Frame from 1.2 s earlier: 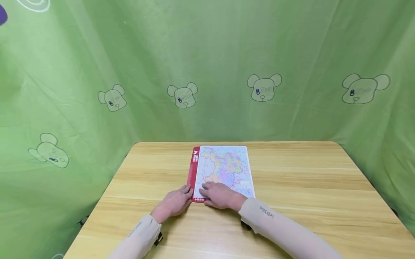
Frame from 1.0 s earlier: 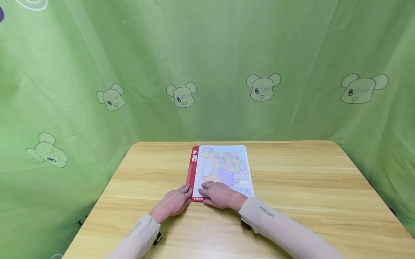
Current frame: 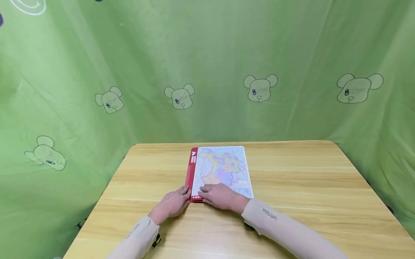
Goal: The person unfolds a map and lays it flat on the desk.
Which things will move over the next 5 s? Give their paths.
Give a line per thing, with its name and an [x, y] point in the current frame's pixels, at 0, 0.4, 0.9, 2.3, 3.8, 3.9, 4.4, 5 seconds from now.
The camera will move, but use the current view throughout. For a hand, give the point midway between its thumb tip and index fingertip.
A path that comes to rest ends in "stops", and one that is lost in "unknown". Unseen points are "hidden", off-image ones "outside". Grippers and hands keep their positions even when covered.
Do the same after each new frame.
foldable map with red border: [219, 173] [219, 173] [220, 173] [223, 170] [227, 168] [228, 167] stops
right hand: [210, 196] [211, 195] [213, 193] [222, 179] [251, 170] [254, 170] [260, 168] [263, 169]

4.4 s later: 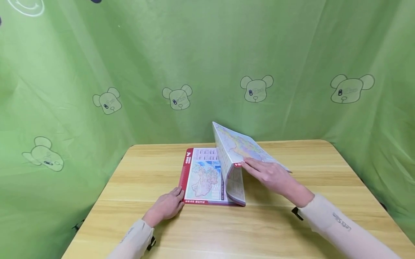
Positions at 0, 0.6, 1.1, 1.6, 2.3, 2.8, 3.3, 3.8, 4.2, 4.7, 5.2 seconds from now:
foldable map with red border: [228, 165] [228, 165] [230, 165] [232, 163] [236, 161] [238, 161] [239, 159] [245, 160] [249, 161] [253, 164] [257, 167]
right hand: [257, 166] [259, 167] [267, 166] [273, 167] [280, 167] [282, 168] [286, 169] [294, 173] [302, 176] [311, 182] [318, 187]

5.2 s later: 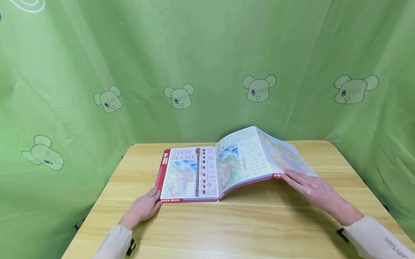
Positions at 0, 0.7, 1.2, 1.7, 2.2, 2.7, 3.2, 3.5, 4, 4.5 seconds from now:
foldable map with red border: [242, 163] [246, 167] stops
right hand: [297, 179] [306, 184] [308, 187] [306, 189] [304, 192] [303, 194] stops

